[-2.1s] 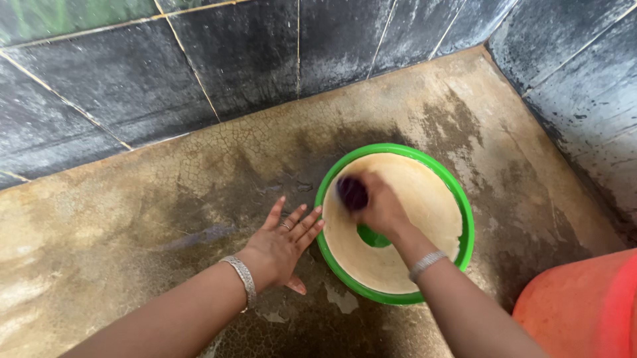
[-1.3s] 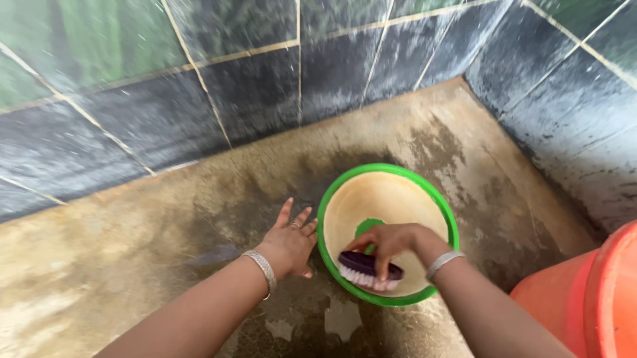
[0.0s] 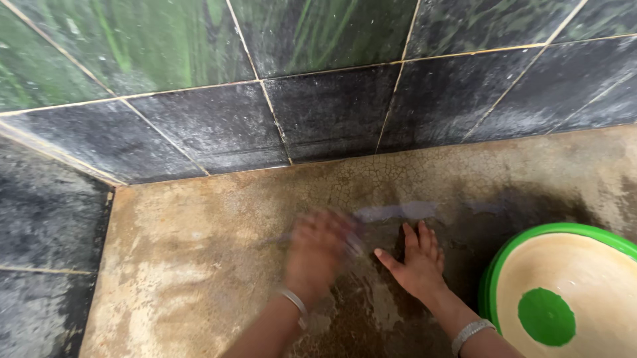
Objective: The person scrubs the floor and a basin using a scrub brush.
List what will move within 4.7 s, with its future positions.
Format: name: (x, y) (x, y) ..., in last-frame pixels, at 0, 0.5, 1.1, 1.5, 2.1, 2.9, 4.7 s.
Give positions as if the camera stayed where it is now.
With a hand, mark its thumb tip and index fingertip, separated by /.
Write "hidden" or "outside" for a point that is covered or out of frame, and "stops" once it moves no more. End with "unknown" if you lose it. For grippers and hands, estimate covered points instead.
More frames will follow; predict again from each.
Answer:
purple scrub brush: (338, 235) (395, 222) (409, 211) (255, 181) (231, 210) (221, 235) (268, 188)
left hand: (339, 263)/(335, 225) (393, 236)/(387, 203) (398, 227)/(407, 197) (265, 189)/(254, 176) (247, 221)/(213, 215) (237, 244)/(216, 254) (265, 205)/(267, 186)
right hand: (380, 254)/(409, 227) (404, 242)/(417, 221) (390, 249)/(412, 222) (389, 248)/(412, 217) (387, 272)/(402, 238) (387, 299)/(390, 263) (369, 328)/(374, 268)

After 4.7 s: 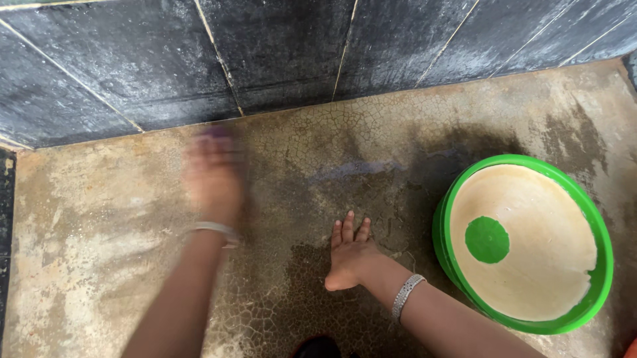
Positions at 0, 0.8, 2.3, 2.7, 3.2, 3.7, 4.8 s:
purple scrub brush: (216, 147) (212, 130) (131, 236) (271, 255) outside (68, 251) (142, 140)
left hand: (215, 167)/(215, 145) (237, 152)/(210, 122) (162, 244)/(120, 220) (282, 282)/(261, 250) (53, 337)/outside (98, 260)/(55, 262) (158, 154)/(125, 153)
right hand: (339, 280)/(339, 223) (340, 281)/(336, 223) (336, 316)/(321, 272) (310, 331)/(293, 294) (285, 351)/(266, 308) (288, 318)/(269, 284) (254, 231)/(257, 170)

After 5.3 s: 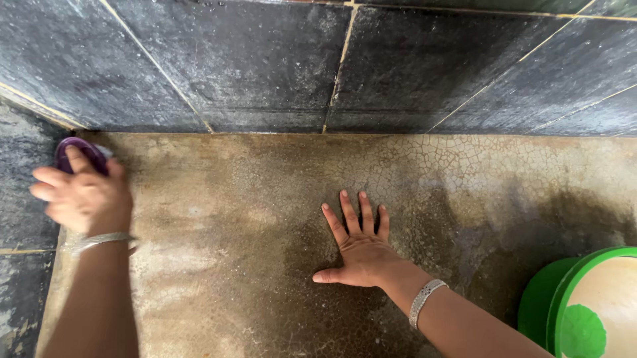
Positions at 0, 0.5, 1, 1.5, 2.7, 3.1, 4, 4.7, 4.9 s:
purple scrub brush: (84, 161) (130, 146) (319, 184) (80, 299) (338, 356) (136, 323) (199, 298) outside (273, 357)
left hand: (109, 159)/(70, 153) (147, 172)/(118, 160) (321, 208)/(310, 176) (107, 284)/(67, 300) outside (125, 346)/(108, 345) (211, 317)/(169, 302) outside outside/(278, 335)
right hand: (315, 277)/(326, 204) (317, 273)/(327, 200) (349, 249)/(357, 189) (376, 335)/(370, 271) outside/(377, 341) outside/(409, 343) outside/(414, 353) outside/(434, 350) outside

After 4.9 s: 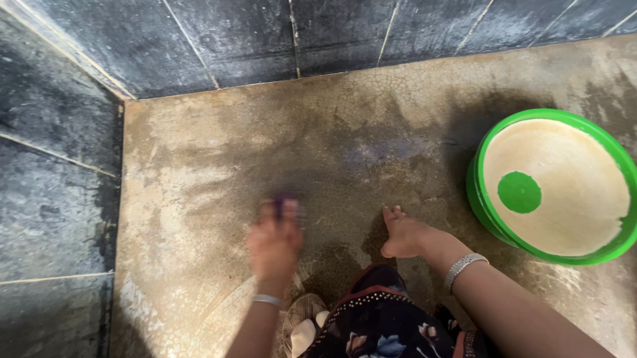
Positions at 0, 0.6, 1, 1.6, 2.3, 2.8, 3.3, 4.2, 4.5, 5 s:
purple scrub brush: (285, 212) (353, 211) (241, 210) (379, 232) (194, 244) (215, 255) (307, 209) (325, 181) (304, 175) (243, 165)
left hand: (274, 235)/(286, 197) (357, 237)/(353, 211) (240, 236)/(246, 203) (367, 249)/(388, 221) (203, 253)/(177, 254) (219, 256)/(203, 258) (299, 239)/(316, 200) (326, 214)/(323, 196) (310, 201)/(309, 188) (246, 181)/(220, 180)
right hand: (390, 251)/(388, 207) (398, 251)/(390, 212) (406, 253)/(393, 217) (409, 254)/(396, 216) (413, 253)/(398, 219) (412, 253)/(394, 215) (412, 255)/(395, 216) (384, 230)/(380, 194) (391, 226)/(381, 198) (390, 227)/(381, 199)

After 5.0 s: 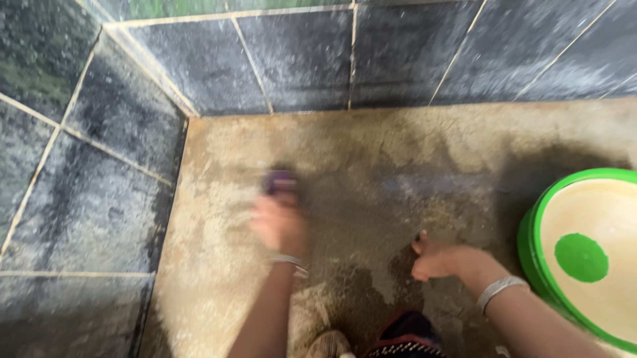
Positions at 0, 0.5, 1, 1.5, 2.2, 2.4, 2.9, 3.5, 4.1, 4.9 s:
purple scrub brush: (282, 189) (261, 185) (341, 194) (237, 176) (416, 242) (251, 206) (374, 218) (203, 206) (440, 217) (365, 128)
left hand: (283, 205)/(258, 200) (264, 199)/(247, 201) (348, 210)/(335, 207) (256, 195)/(209, 186) (408, 262)/(419, 239) (266, 217)/(234, 211) (371, 239)/(358, 219) (224, 214)/(198, 212) (434, 239)/(437, 207) (369, 138)/(362, 142)
right hand: (425, 276)/(417, 242) (435, 284)/(422, 252) (425, 291)/(421, 257) (438, 290)/(428, 260) (436, 299)/(426, 263) (434, 290)/(424, 259) (428, 292)/(426, 267) (442, 296)/(432, 260) (442, 278)/(438, 265) (419, 232)/(417, 170)

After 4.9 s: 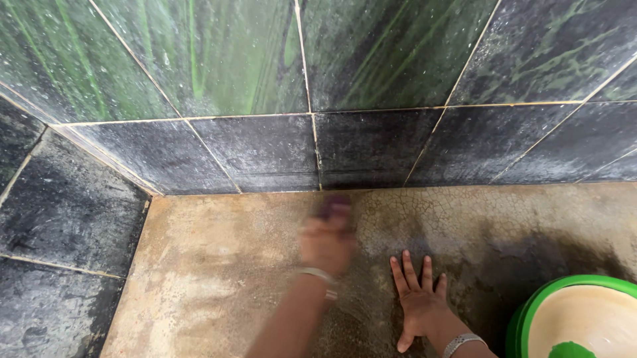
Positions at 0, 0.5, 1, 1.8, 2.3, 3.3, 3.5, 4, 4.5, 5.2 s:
purple scrub brush: (336, 213) (209, 223) (366, 205) (296, 199) (378, 198) (325, 219) (231, 199) (194, 219) (208, 213) (193, 215)
left hand: (340, 226)/(334, 226) (234, 225)/(211, 228) (367, 228)/(366, 219) (328, 216)/(314, 196) (377, 221)/(383, 200) (320, 226)/(316, 219) (228, 207)/(217, 210) (211, 238)/(198, 226) (221, 220)/(182, 222) (213, 218)/(180, 231)
right hand: (398, 345)/(394, 261) (396, 350)/(396, 260) (394, 347)/(393, 260) (390, 343)/(390, 256) (391, 341)/(388, 255) (356, 318)/(358, 240) (352, 315)/(358, 238) (347, 320)/(355, 238) (342, 337)/(358, 257) (345, 335)/(361, 255)

